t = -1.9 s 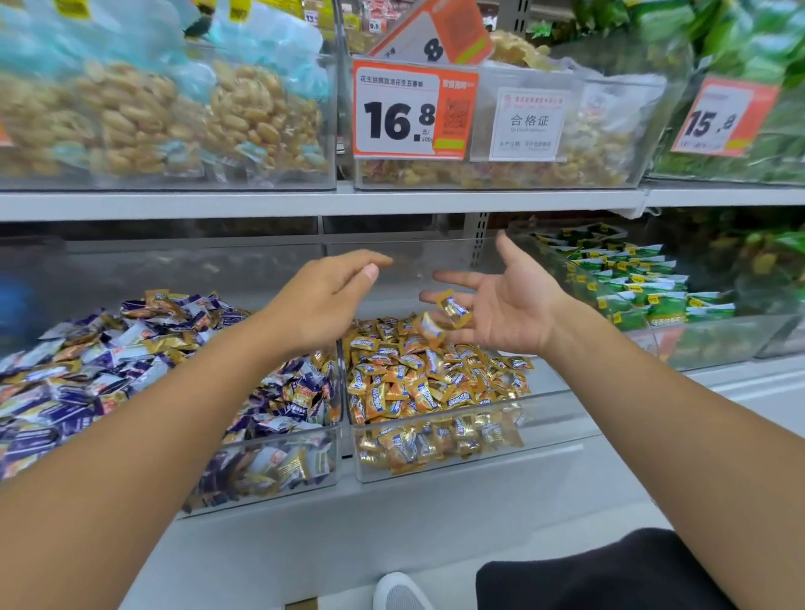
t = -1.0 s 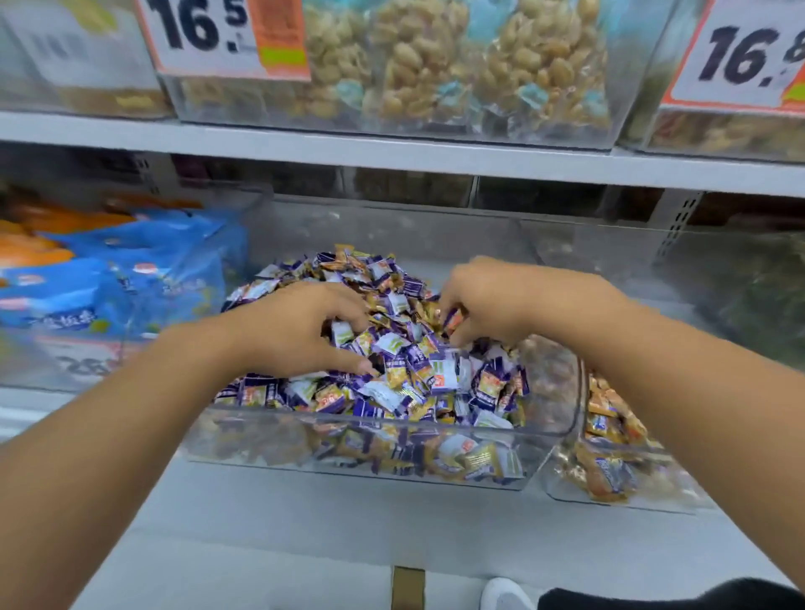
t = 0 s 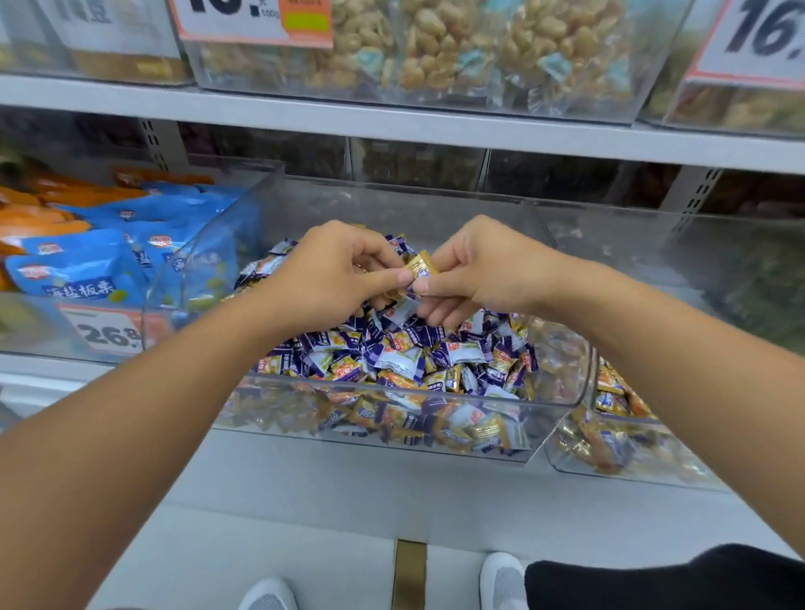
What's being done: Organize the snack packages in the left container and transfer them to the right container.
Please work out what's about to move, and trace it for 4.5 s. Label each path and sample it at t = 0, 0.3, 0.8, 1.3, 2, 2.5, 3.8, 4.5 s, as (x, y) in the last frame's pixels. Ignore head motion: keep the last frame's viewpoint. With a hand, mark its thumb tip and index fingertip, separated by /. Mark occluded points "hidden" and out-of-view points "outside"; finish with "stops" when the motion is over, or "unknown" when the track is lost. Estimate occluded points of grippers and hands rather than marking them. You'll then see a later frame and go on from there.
gold-wrapped candies: (419, 269) (378, 278) (375, 291) (372, 305) stops
gold-wrapped candies: hidden hidden hidden hidden hidden hidden (438, 287) (408, 303)
left hand: (412, 274)/(405, 278) (379, 274)/(391, 279) (417, 395)/(435, 377) (417, 333)/(395, 331) (426, 351)/(403, 356) (383, 318)/(403, 330) (380, 292)/(374, 300) (380, 291)/(391, 290)
right hand: (415, 286)/(416, 301) (470, 390)/(459, 379) (449, 387)/(451, 369) (456, 364)/(457, 365) (465, 294)/(482, 295) (436, 358)/(440, 358) (430, 281)/(404, 296) (397, 320)/(421, 312)

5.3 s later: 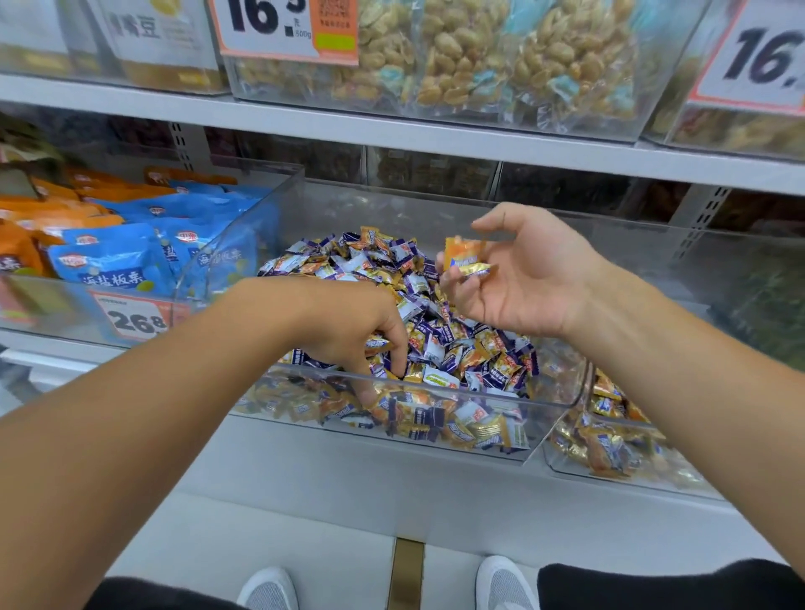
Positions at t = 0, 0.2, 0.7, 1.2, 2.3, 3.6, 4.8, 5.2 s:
gold-wrapped candies: (390, 330) (392, 339) (379, 287) (388, 276) hidden hidden hidden hidden
gold-wrapped candies: (465, 258) (471, 259) (487, 263) (505, 267) hidden hidden hidden hidden
gold-wrapped candies: hidden hidden hidden hidden hidden (438, 387) (404, 365) (403, 331)
left hand: (386, 406)/(406, 377) (405, 364)/(403, 350) (396, 287)/(392, 303) (412, 250)/(420, 269) (656, 266)/(705, 241) (394, 310)/(401, 280) (407, 356)/(401, 356) (385, 320)/(392, 316)
right hand: (461, 230)/(442, 252) (429, 299)/(464, 314) (477, 377)/(466, 361) (488, 250)/(477, 268) outside/(718, 269) (454, 288)/(453, 268) (450, 406)/(443, 390) (439, 356)/(455, 358)

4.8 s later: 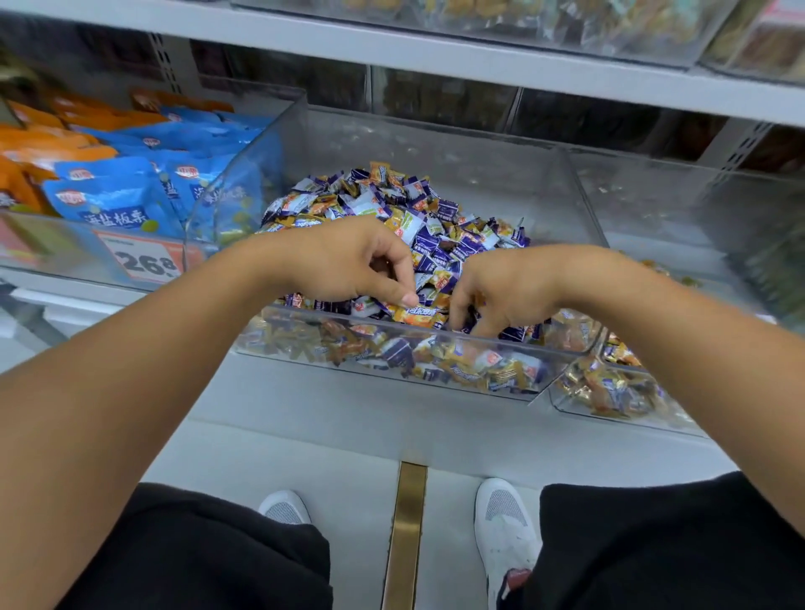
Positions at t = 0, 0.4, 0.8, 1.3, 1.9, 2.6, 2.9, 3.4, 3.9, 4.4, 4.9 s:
gold-wrapped candies: (416, 314) (415, 280) (407, 284) (419, 304) (409, 304) (396, 304) (416, 278) hidden hidden hidden (461, 229)
gold-wrapped candies: hidden hidden hidden hidden (473, 316) (483, 318) (447, 341) (489, 314) (535, 285) (564, 273) (600, 258)
left hand: (420, 306)/(413, 306) (396, 268)/(405, 264) (376, 276)/(392, 299) (387, 299)/(412, 310) (428, 343)/(419, 351) (397, 314)/(404, 317) (418, 276)/(434, 283) (444, 326)/(445, 330) (477, 349)/(469, 335) (472, 348)/(469, 325) (471, 237)/(472, 255)
right hand: (460, 354)/(452, 338) (451, 306)/(467, 308) (465, 363)/(477, 374) (428, 346)/(473, 366) (464, 294)/(481, 311) (462, 302)/(484, 306) (413, 321)/(429, 332) (500, 386)/(496, 372) (514, 313)/(542, 310) (509, 310)/(532, 311) (535, 266)/(555, 275)

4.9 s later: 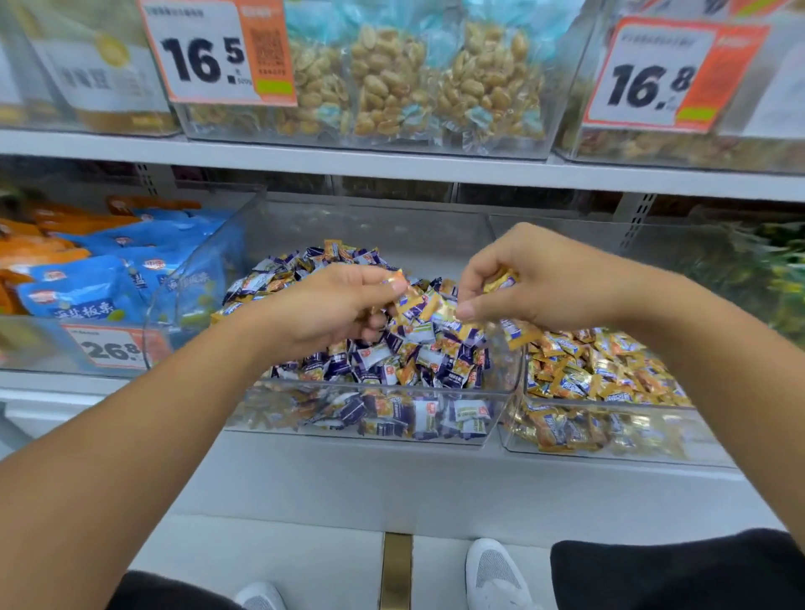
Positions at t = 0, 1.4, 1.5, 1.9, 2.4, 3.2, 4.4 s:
left hand: (406, 291)/(409, 306) (398, 360)/(415, 326) (381, 364)/(398, 328) (369, 334)/(372, 332) (335, 341)/(347, 292) (319, 297)/(341, 285) (347, 244)/(346, 267)
right hand: (455, 310)/(472, 316) (435, 347)/(419, 351) (444, 390)/(412, 384) (411, 359)/(398, 325) (393, 381)/(361, 370) (389, 336)/(417, 318) (390, 316)/(407, 318)

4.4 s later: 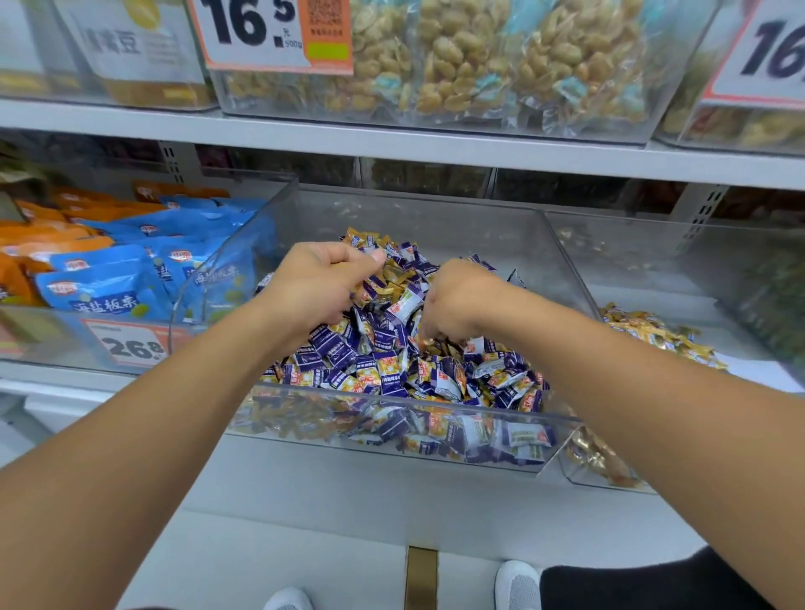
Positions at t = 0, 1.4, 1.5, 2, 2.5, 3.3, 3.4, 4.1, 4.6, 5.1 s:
gold-wrapped candies: hidden (372, 299) (369, 293) (353, 294) (399, 274) (656, 287) (664, 296) hidden hidden hidden
gold-wrapped candies: hidden hidden hidden (422, 330) (512, 245) (781, 318) (763, 316) hidden hidden hidden
left hand: (385, 247)/(382, 273) (383, 276)/(387, 296) (384, 276)/(386, 298) (369, 280)/(378, 298) (410, 270)/(434, 257) (673, 291)/(702, 267) (673, 306)/(714, 265) (535, 276)/(552, 270) (408, 388)/(426, 353) (384, 358)/(379, 338)
right hand: (427, 328)/(448, 330) (433, 338)/(458, 328) (422, 342)/(448, 333) (420, 348)/(422, 330) (494, 243)/(487, 246) (757, 295)/(705, 290) (770, 302)/(704, 293) (720, 286)/(653, 276) (486, 414)/(463, 358) (462, 328)/(467, 303)

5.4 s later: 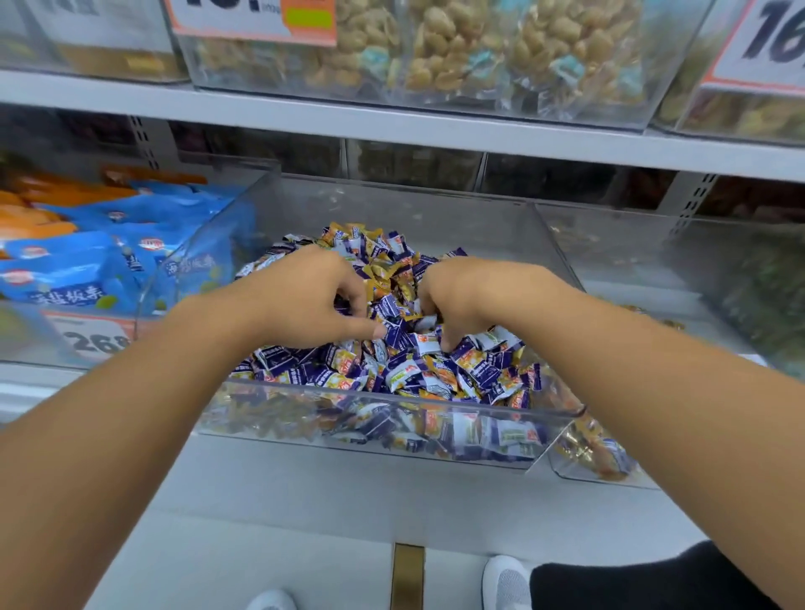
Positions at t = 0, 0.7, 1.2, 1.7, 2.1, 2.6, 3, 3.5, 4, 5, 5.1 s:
gold-wrapped candies: hidden (359, 268) (340, 264) (322, 260) (307, 257) (364, 280) (370, 276) (378, 270) (387, 264) hidden hidden
gold-wrapped candies: hidden (436, 282) (434, 273) (432, 263) (427, 265) (420, 268) (416, 269) (436, 265) (464, 259) (707, 318) (709, 319)
left hand: (385, 330)/(360, 326) (368, 269)/(366, 268) (318, 247)/(350, 251) (380, 286)/(379, 291) (303, 215)/(305, 229) (378, 299)/(371, 267) (376, 283)/(363, 282) (375, 278)/(352, 287) (373, 241)/(381, 249) (704, 214)/(696, 240) (693, 210)/(706, 238)
right hand: (437, 350)/(440, 315) (428, 278)/(429, 278) (415, 333)/(413, 307) (415, 251)/(416, 265) (369, 261)/(410, 286) (375, 270)/(388, 276) (393, 245)/(402, 263) (383, 281)/(395, 282) (441, 260)/(444, 277) (796, 243)/(683, 292) outside/(694, 290)

